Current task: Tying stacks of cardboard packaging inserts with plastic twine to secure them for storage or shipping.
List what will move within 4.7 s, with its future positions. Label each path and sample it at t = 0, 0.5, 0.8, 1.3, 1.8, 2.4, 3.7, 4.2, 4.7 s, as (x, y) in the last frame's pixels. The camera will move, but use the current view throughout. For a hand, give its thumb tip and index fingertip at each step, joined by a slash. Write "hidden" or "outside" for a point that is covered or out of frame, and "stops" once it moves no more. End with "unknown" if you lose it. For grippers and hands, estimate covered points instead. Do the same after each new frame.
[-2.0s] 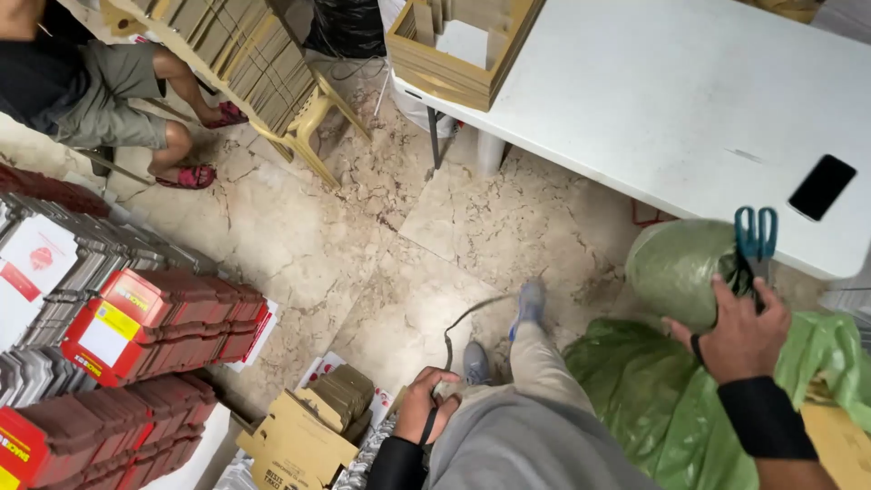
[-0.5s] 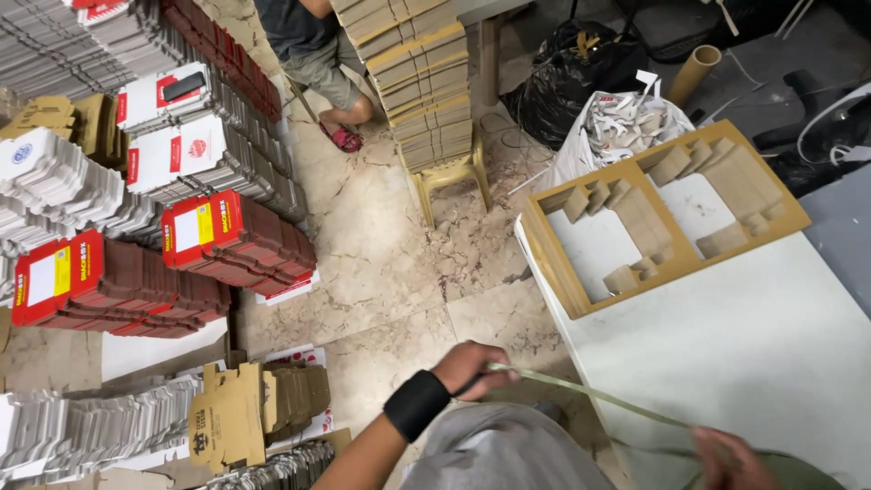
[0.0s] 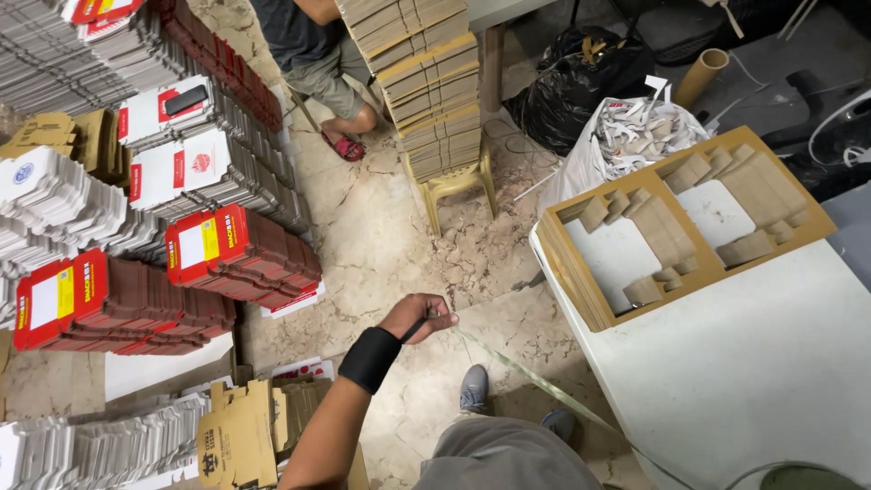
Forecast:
green twine strip: (524, 370) (618, 463) (611, 428) (625, 347) (616, 337) (601, 340) (652, 393) (607, 430) (638, 489)
left hand: (454, 322)/(445, 324) (594, 427)/(580, 416) (614, 424)/(604, 421) (614, 326)/(616, 325) (605, 311)/(608, 311) (600, 323)/(599, 315) (602, 416)/(607, 415) (596, 425)/(605, 418) (635, 478)/(631, 484)

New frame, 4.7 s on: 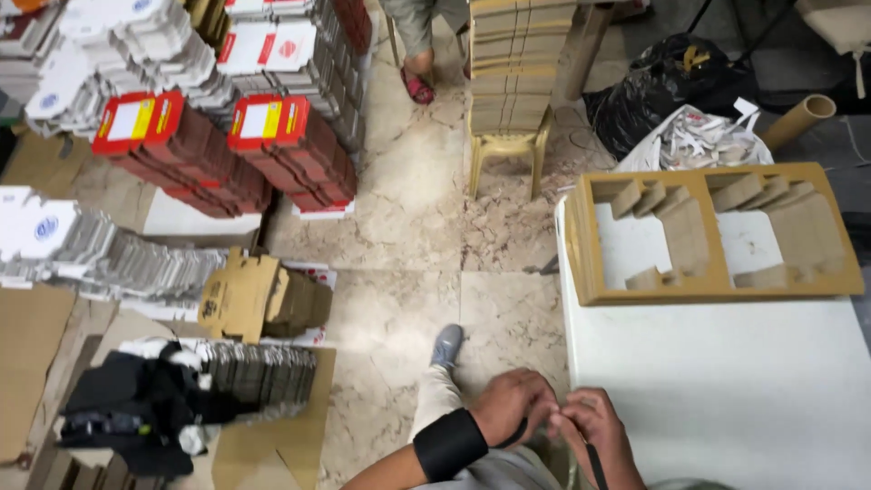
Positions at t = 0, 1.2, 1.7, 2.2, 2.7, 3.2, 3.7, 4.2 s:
green twine strip: (555, 419) (434, 432) (410, 462) outside outside outside outside outside
left hand: (554, 400)/(550, 407) (429, 442)/(422, 443) (374, 417)/(372, 422) outside/(479, 475) outside outside outside outside
right hand: (556, 418)/(569, 404) (421, 459)/(443, 407) outside outside outside outside outside outside

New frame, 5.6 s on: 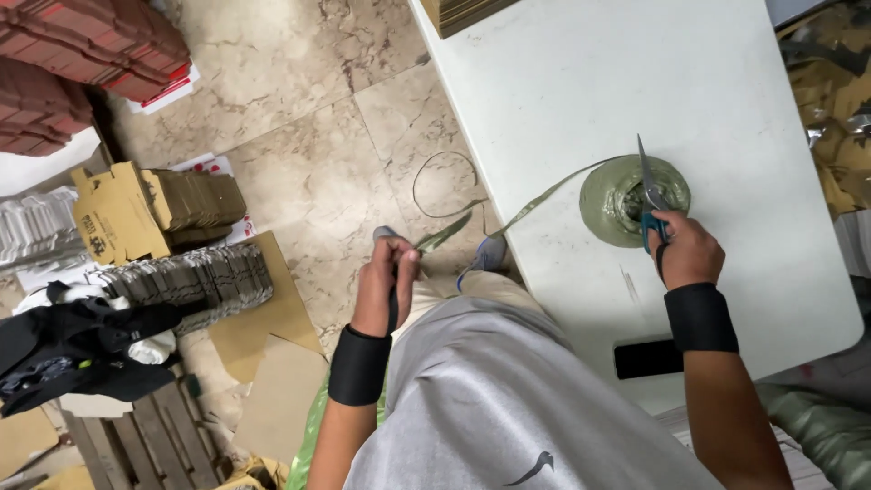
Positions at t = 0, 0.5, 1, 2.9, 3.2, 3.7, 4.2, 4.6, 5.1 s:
green twine strip: (442, 231) (497, 200) (454, 198) (566, 34) outside outside outside outside outside
green twine strip: (435, 241) (476, 232) (423, 238) (213, 50) outside outside outside outside outside
left hand: (413, 252)/(410, 256) (464, 247)/(468, 245) (408, 252)/(391, 221) outside/(187, 2) outside outside outside outside outside
right hand: (654, 232)/(655, 217) (612, 231)/(619, 211) (433, 229)/(448, 247) outside outside outside outside outside outside

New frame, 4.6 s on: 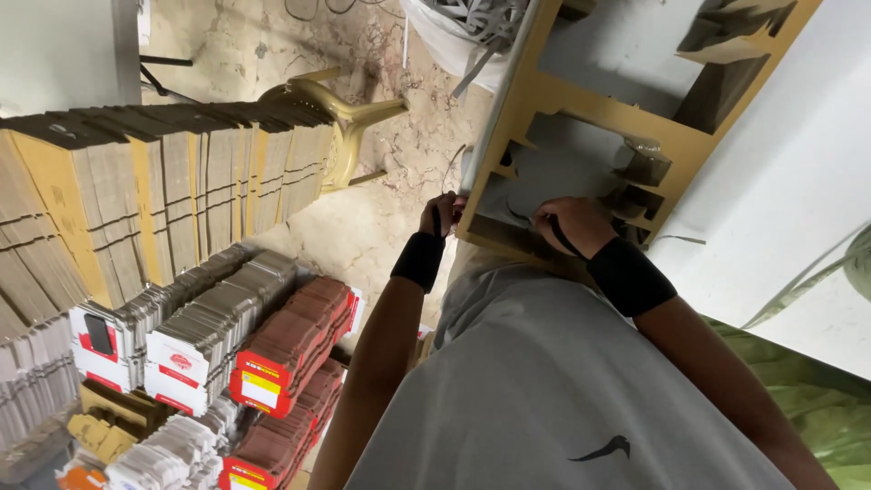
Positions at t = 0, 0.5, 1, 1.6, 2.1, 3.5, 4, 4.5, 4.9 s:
green twine strip: (521, 215) (475, 209) (469, 196) (461, 181) (419, 182) (455, 209) (436, 212) (438, 209) (450, 231)
left hand: (457, 194)/(468, 201) (458, 200)/(463, 202) (476, 209)/(478, 206) (452, 203)/(447, 198) (411, 190)/(406, 184) (450, 208)/(449, 199) (435, 206)/(444, 221) (449, 205)/(457, 205) (439, 182)/(451, 185)
right hand: (534, 215)/(533, 217) (496, 205)/(500, 216) (496, 204)/(497, 218) (521, 201)/(534, 215) (502, 212)/(512, 216) (449, 214)/(447, 213) (443, 215)/(437, 220) (436, 225)/(435, 230) (451, 259)/(451, 255)

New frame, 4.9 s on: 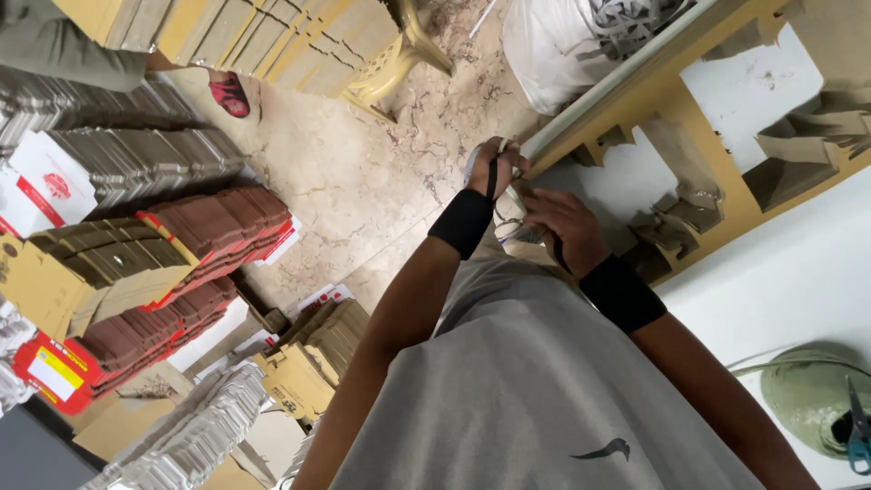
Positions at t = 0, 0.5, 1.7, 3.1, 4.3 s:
green twine strip: (517, 191) (522, 172) (533, 174) (535, 169) (537, 180)
left hand: (518, 145)/(525, 155) (517, 142)/(514, 145) (518, 140)/(518, 146) (531, 189)/(534, 180) (516, 180)/(542, 169)
right hand: (528, 211)/(525, 209) (533, 189)/(532, 203) (558, 173)/(553, 178) (544, 188)/(560, 193) (542, 188)/(555, 194)

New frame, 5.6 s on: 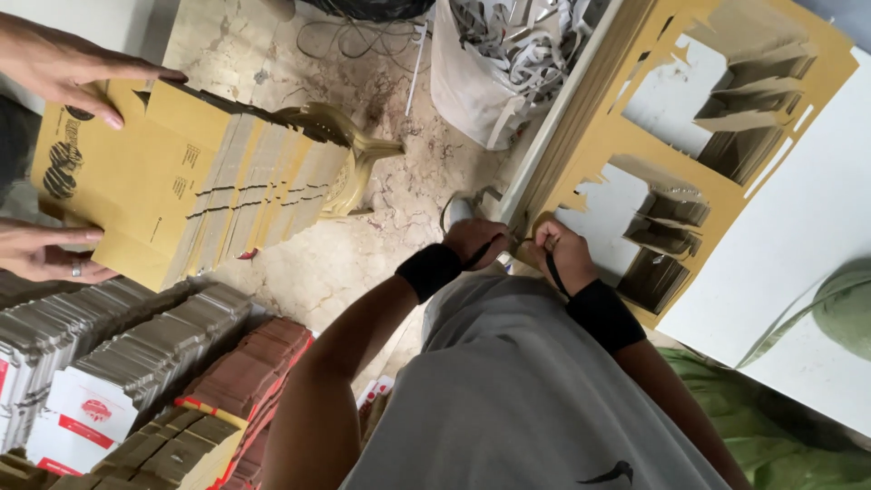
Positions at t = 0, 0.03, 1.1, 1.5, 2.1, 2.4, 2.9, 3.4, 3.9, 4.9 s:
green twine strip: (521, 241) (521, 239) (514, 236) (506, 240) (509, 232) (510, 233) (508, 233) (513, 216) (511, 214) (514, 237)
left hand: (509, 238)/(499, 243) (509, 239)/(499, 246) (514, 250)/(509, 255) (495, 239)/(501, 238) (522, 232)/(496, 195) (520, 232)/(509, 192) (515, 239)/(513, 209) (513, 226)/(515, 226) (514, 215)/(513, 218) (480, 198)/(481, 199)
right hand: (535, 241)/(541, 242) (536, 241)/(541, 242) (525, 233)/(518, 229) (524, 232)/(525, 224) (524, 231)/(526, 230) (519, 232)/(520, 232) (526, 240)/(524, 239) (512, 245)/(523, 253) (520, 245)/(529, 251) (537, 252)/(540, 253)

